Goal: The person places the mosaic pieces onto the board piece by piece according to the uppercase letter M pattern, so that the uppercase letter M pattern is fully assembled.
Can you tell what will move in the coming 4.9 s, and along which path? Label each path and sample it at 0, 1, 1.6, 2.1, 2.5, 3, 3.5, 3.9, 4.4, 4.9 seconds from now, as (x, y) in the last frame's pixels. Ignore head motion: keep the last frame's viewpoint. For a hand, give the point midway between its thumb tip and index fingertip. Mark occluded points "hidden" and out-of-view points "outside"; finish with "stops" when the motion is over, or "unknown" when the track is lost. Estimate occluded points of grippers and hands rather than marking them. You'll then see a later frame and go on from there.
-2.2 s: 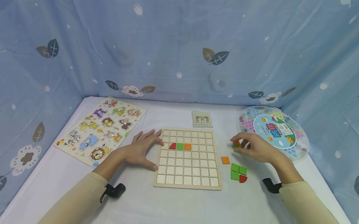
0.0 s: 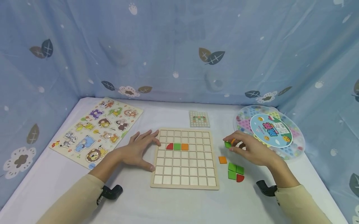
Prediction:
green square tile: (228, 145) (213, 140) (201, 136) (196, 141) (194, 144) (192, 145) stops
right hand: (229, 147) (214, 142) (201, 138) (196, 142) (193, 146) (191, 148) (192, 148) (191, 148) (196, 148) (202, 147)

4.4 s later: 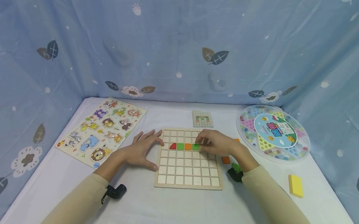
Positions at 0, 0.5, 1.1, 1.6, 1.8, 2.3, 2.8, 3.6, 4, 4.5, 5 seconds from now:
red quarter-circle tile: (244, 179) (244, 179) (244, 179) (244, 179) (244, 179) (244, 179) (244, 179) (243, 172) (242, 171) (239, 161) (235, 155)
right hand: (199, 148) (206, 147) (219, 151) (228, 155) (230, 157) (237, 162) (242, 174) (241, 173) (240, 173) (238, 163) (234, 159)

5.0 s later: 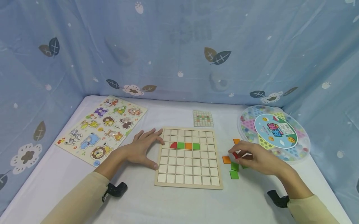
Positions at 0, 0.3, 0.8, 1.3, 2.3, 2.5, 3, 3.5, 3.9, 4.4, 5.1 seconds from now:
red quarter-circle tile: (236, 155) (232, 152) (226, 149) (215, 146) hidden hidden (202, 146) stops
right hand: (235, 158) (232, 155) (226, 149) (218, 147) (203, 145) (203, 146) (203, 147) (205, 148) (206, 149) (214, 149) (227, 153)

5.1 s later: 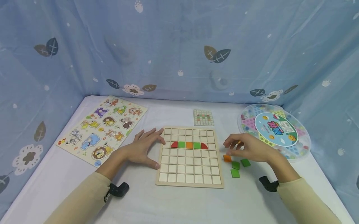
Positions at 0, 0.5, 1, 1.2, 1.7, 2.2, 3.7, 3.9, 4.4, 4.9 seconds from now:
green square tile: (245, 162) (245, 162) (245, 162) (245, 163) (246, 163) (242, 159) (215, 144) (211, 142) (200, 140) (189, 140)
right hand: (227, 152) (238, 157) (242, 162) (244, 163) (244, 164) (243, 160) (217, 145) (212, 144) (199, 141) (189, 141)

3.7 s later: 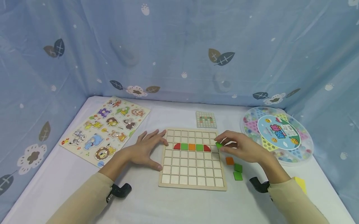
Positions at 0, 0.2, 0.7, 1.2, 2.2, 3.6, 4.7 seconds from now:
green square tile: (219, 146) (215, 144) (203, 142) (192, 141) (179, 148) (177, 153) (176, 153)
right hand: (220, 147) (216, 146) (203, 143) (192, 142) (176, 149) (175, 155) (180, 154)

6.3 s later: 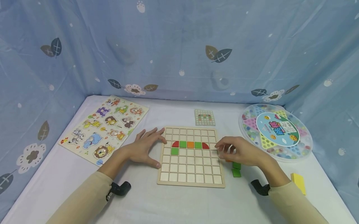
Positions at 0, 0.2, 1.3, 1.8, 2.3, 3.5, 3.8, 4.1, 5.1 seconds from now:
orange square tile: (228, 161) (228, 161) (228, 154) (228, 155) (226, 149) (207, 142) (203, 141) (199, 140) (182, 147)
right hand: (219, 154) (221, 155) (228, 155) (228, 156) (228, 150) (208, 142) (204, 142) (199, 141) (181, 149)

